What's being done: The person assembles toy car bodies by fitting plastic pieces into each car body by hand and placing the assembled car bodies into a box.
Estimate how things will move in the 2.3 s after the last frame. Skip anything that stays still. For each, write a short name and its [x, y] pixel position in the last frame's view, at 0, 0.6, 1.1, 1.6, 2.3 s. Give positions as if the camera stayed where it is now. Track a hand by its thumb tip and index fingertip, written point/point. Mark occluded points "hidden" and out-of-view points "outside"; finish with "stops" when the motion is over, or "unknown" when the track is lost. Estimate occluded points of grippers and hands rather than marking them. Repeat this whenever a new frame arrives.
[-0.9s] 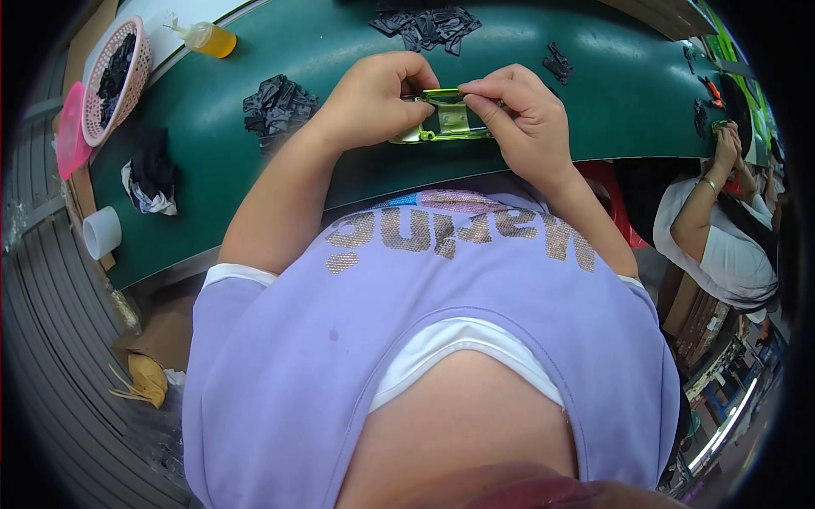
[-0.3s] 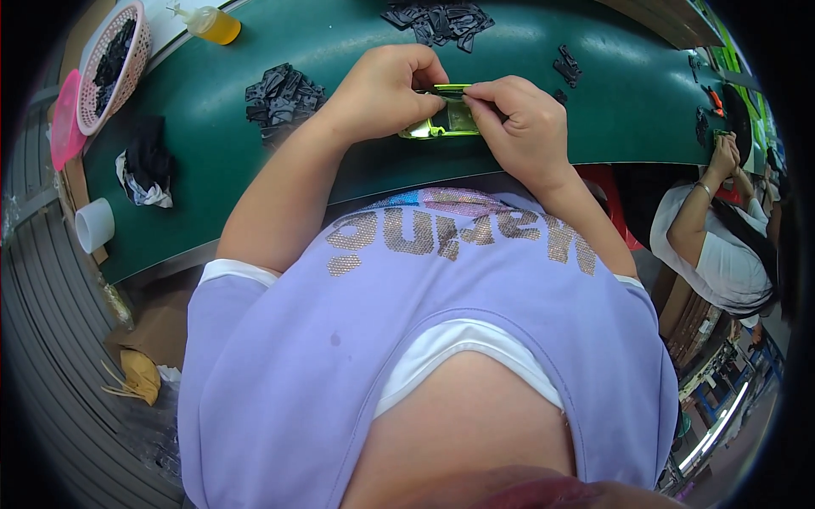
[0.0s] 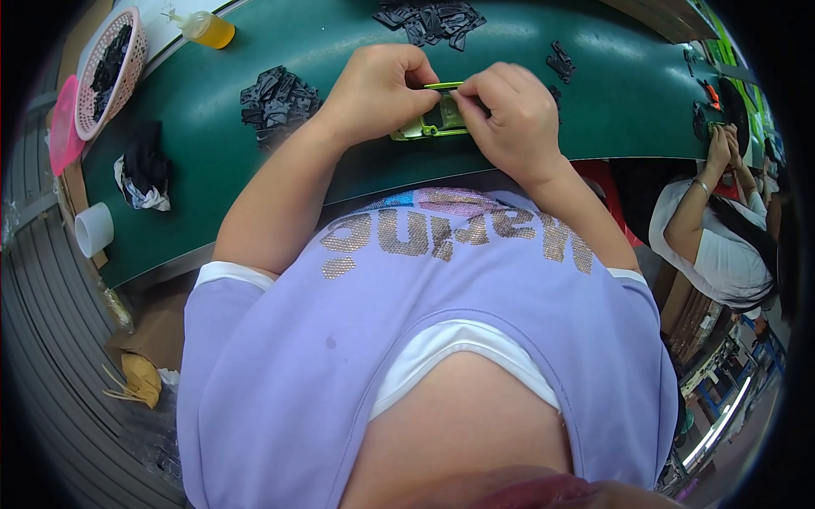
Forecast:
shiny green toy car body: [437, 112] [442, 122] [462, 101] stops
left hand: [432, 96]/[428, 89] [428, 99]/[419, 93] [446, 119]/[442, 75] [434, 121]/[443, 70] [432, 120]/[443, 68]
right hand: [462, 95]/[463, 90] [462, 105]/[461, 98] [563, 77]/[567, 75] [541, 108]/[562, 94] [557, 126]/[571, 122]

